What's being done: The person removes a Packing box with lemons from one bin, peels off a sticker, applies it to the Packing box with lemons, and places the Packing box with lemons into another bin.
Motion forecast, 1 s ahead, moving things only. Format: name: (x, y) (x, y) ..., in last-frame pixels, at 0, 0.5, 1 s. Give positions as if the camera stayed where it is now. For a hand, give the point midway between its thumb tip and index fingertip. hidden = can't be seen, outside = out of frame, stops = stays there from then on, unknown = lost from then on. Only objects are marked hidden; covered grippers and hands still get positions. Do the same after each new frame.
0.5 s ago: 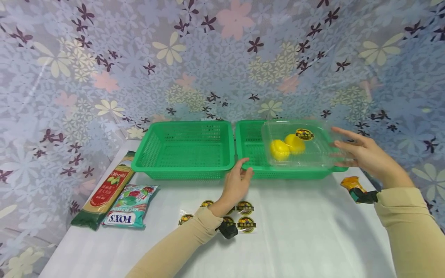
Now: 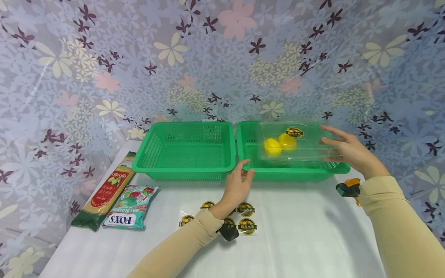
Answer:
clear plastic box with lemons: (296, 142) (285, 147) (282, 149)
right hand: (325, 131) (313, 136) (307, 139)

